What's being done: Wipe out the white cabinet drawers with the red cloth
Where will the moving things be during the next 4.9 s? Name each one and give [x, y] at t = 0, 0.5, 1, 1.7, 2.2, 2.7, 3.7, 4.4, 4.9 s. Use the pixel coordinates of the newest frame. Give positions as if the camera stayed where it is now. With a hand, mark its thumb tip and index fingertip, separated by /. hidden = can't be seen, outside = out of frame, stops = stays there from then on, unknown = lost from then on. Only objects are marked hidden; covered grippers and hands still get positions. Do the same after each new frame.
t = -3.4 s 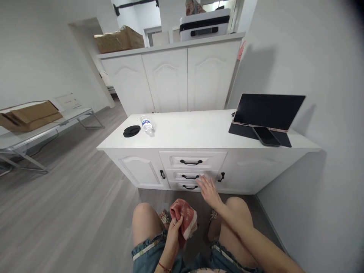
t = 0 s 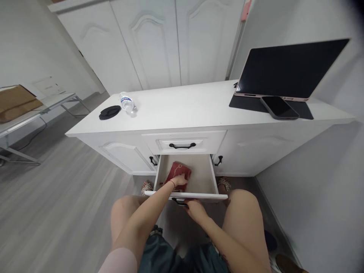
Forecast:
red cloth: [180, 174] [172, 169] [182, 167] [196, 163] [198, 169] [194, 181] [176, 166] [180, 162] [179, 171]
right hand: [186, 207]/[182, 203] [186, 206]/[183, 205] [187, 206]/[182, 205] [184, 208]/[181, 203] [181, 210]/[178, 204] [186, 204]/[181, 205] [195, 197]/[192, 193] [193, 192]/[191, 190] [192, 189]/[190, 187]

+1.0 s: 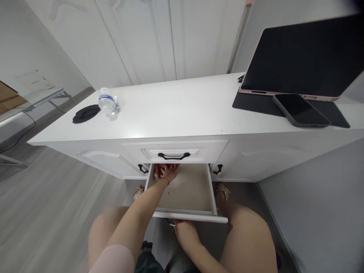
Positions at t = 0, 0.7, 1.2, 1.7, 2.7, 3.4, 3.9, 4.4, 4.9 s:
red cloth: [176, 175] [192, 171] [194, 178] [188, 193] [169, 174] [174, 169] [170, 187] [117, 207] [161, 203]
right hand: [180, 226]/[174, 223] [176, 229]/[173, 222] [172, 232]/[169, 224] [176, 230]/[172, 228] [188, 221]/[184, 215] [186, 215]/[183, 211] [184, 211]/[183, 207] [194, 210]/[192, 203] [220, 217]/[215, 210]

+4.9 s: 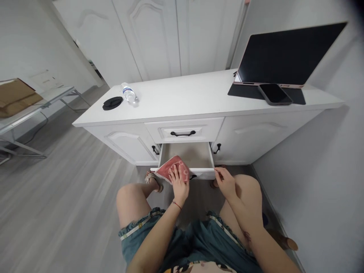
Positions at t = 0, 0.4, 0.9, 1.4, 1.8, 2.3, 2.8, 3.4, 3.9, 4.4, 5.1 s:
red cloth: [173, 169] [196, 169] [196, 176] [179, 178] [171, 174] [185, 176] [200, 172] [175, 170] [168, 185] [171, 183] [174, 180]
white drawer with black handle: [186, 168] [186, 168] [186, 168] [186, 168] [186, 168] [186, 168] [186, 168] [186, 168] [185, 163] [185, 157] [184, 149]
left hand: [185, 178]/[179, 166] [206, 185]/[207, 168] [198, 186]/[205, 179] [174, 184]/[179, 174] [176, 182]/[176, 175] [192, 176]/[189, 173] [200, 173]/[195, 169] [165, 170]/[164, 164] [163, 186]/[164, 179] unknown
right hand: [217, 173]/[214, 170] [222, 171]/[218, 168] [219, 170]/[216, 167] [207, 171]/[204, 167] [203, 169]/[200, 163] [207, 164]/[203, 163] [207, 161]/[204, 162] [206, 162]/[203, 162] [201, 164]/[199, 162] [200, 154]/[200, 153] [197, 147]/[196, 145]

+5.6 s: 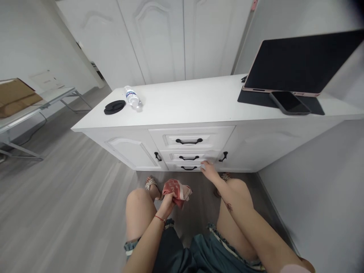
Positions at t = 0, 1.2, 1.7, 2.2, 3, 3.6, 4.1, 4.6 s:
red cloth: [177, 191] [177, 197] hidden hidden [167, 194] [162, 201] [150, 203] [129, 206]
white drawer with black handle: [189, 139] [189, 139] [189, 139] [189, 139] [188, 140] [188, 150] [190, 156] [191, 164]
right hand: [201, 168]/[199, 164] [206, 201]/[200, 194] [200, 195]/[197, 192] [202, 179]/[198, 175] [188, 147]/[186, 142] [193, 166]/[187, 157] [196, 177]/[188, 166] [193, 186]/[188, 178]

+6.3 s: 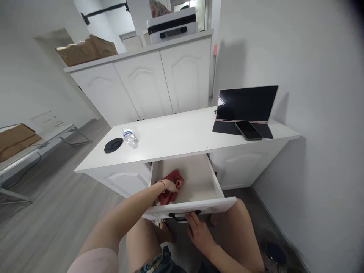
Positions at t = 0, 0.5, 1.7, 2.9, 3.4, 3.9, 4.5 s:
red cloth: [172, 179] [167, 169] [199, 180] [174, 180] [176, 167] [175, 166] [134, 178]
right hand: [192, 228]/[183, 217] [192, 228]/[183, 219] [193, 228]/[184, 219] [192, 228]/[184, 219] [192, 227]/[184, 219] [193, 226]/[184, 216] [190, 214]/[184, 208]

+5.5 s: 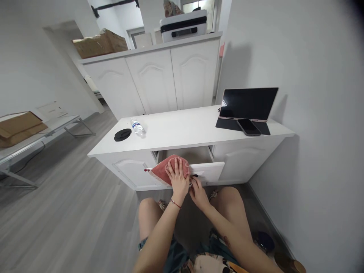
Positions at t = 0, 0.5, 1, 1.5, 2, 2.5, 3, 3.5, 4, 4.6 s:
red cloth: [170, 170] [196, 168] [207, 168] [209, 172] [198, 184] [170, 189] [161, 181] [185, 174] [190, 173] [158, 174]
left hand: [188, 173]/[180, 160] [213, 176]/[212, 160] [214, 180]/[224, 171] [217, 187]/[224, 178] [202, 189]/[207, 181] [176, 187]/[175, 183] [164, 191]/[165, 178] [192, 184]/[190, 171] [195, 186]/[196, 172] [165, 182]/[161, 171]
right hand: [193, 189]/[188, 179] [205, 203]/[201, 200] [209, 210]/[204, 208] [219, 195]/[216, 194] [215, 178]/[213, 173] [213, 171]/[210, 162] [213, 172]/[210, 162] [215, 171]/[210, 162] [216, 172]/[209, 163] [211, 173]/[208, 163]

